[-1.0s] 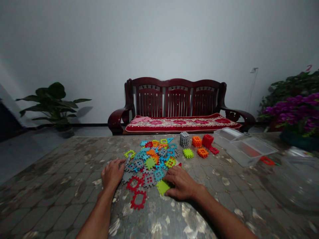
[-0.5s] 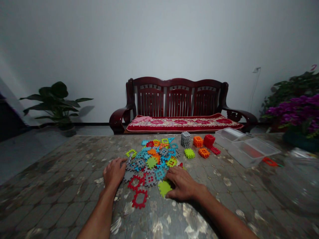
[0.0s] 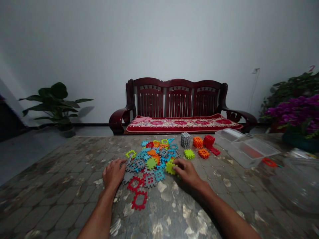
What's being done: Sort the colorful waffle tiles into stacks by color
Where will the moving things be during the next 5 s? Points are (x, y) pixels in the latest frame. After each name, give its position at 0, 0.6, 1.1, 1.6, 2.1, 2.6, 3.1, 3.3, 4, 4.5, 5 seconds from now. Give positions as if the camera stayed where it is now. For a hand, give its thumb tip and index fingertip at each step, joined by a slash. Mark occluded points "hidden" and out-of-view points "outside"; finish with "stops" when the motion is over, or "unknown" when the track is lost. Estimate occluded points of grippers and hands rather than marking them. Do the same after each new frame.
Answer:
solid lime-green waffle tile: (171, 167) (190, 152) (189, 153) (189, 152) (189, 152) (189, 152) hidden hidden hidden hidden hidden
solid light-green waffle tile: (151, 163) (151, 163) (151, 163) (151, 163) (151, 163) (151, 164) (181, 149) (190, 150) (189, 152) stops
left hand: (123, 164)/(125, 161) (123, 164)/(125, 161) (123, 164)/(125, 161) (122, 164)/(125, 161) (124, 164)/(129, 160) (132, 164)/(133, 158) stops
right hand: (173, 167)/(172, 166) (195, 148)/(195, 151) (189, 156)/(191, 152) (189, 155)/(192, 150) (167, 164)/(163, 157) (155, 168)/(150, 160) (183, 153)/(182, 146) (192, 153)/(191, 147) (188, 154)/(190, 144) (186, 154)/(189, 142) (186, 156)/(189, 144)

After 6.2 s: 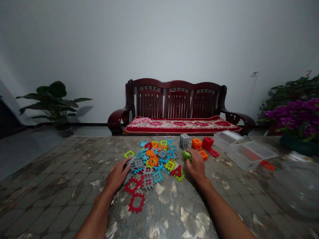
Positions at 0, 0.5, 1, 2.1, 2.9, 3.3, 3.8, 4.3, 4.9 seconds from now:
lime-green window waffle tile: (170, 165) (169, 165) (175, 161) (175, 161) (181, 153) (189, 152) stops
right hand: (187, 160)/(184, 153) (170, 169)/(168, 166) (177, 158)/(174, 157) (173, 165)/(175, 152) (180, 156)/(184, 147) (189, 153)/(194, 147) (188, 155)/(192, 148) (183, 156)/(184, 151) (157, 165)/(150, 162)

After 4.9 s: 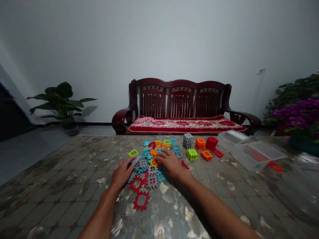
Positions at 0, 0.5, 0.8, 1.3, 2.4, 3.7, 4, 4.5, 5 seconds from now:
lime-green frame waffle tile: hidden (155, 161) (154, 160) (158, 159) (193, 151) (196, 149) (196, 148) (198, 153) (196, 170)
right hand: (161, 164)/(154, 160) (168, 155)/(165, 151) (156, 166)/(157, 164) (158, 164)/(158, 163) (195, 150)/(195, 148) (198, 149)/(199, 151) (199, 151)/(199, 151) (203, 157)/(202, 157) (199, 169)/(199, 163)

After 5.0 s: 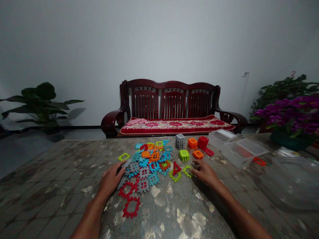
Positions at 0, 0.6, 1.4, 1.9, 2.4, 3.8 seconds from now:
lime-green frame waffle tile: (188, 171) (190, 164) (184, 152) (183, 152) (182, 154) (185, 153)
left hand: (124, 167)/(126, 161) (124, 167)/(126, 162) (124, 167)/(126, 162) (124, 167)/(126, 161) (124, 167)/(126, 162) (133, 171)/(129, 160)
right hand: (191, 169)/(191, 163) (190, 168)/(190, 159) (188, 158)/(184, 145) (188, 159)/(179, 149) (188, 162)/(176, 150) (168, 178)/(165, 166)

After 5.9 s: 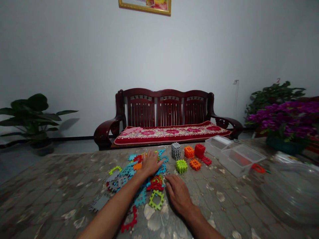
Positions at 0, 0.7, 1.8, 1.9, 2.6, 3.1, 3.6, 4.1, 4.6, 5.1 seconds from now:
pile of colorful waffle tiles: (142, 181) (139, 177) (138, 186) (138, 187) (138, 189) (138, 187) (138, 183) (137, 186) stops
left hand: (162, 161)/(159, 154) (163, 159)/(161, 154) (141, 154)/(143, 155) (125, 158)/(129, 157) (110, 183)/(105, 177) outside/(138, 210) (139, 195)/(145, 181) (103, 180)/(104, 176) (105, 181)/(108, 177) (105, 181)/(109, 177)
right hand: (167, 184)/(162, 180) (166, 188)/(162, 187) (171, 184)/(164, 178) (169, 183)/(164, 174) (163, 186)/(161, 177) (162, 188)/(161, 175) (163, 188)/(160, 180) (164, 176)/(158, 175) (159, 160)/(157, 161) (161, 161)/(159, 161)

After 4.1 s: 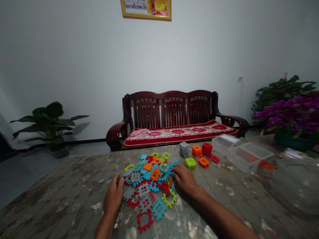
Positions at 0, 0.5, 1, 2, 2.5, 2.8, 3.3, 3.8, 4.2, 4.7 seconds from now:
lime-green frame waffle tile: (166, 156) (165, 156) (165, 159) (167, 168) (167, 168) (168, 168) (171, 162) (191, 160) stops
right hand: (175, 173)/(170, 172) (169, 159)/(166, 160) (171, 160)/(168, 160) (172, 169)/(168, 168) (170, 175)/(163, 165) (170, 174)/(166, 165) (173, 169)/(172, 157) (190, 162)/(194, 154) (189, 165)/(194, 154) (189, 170)/(193, 155)

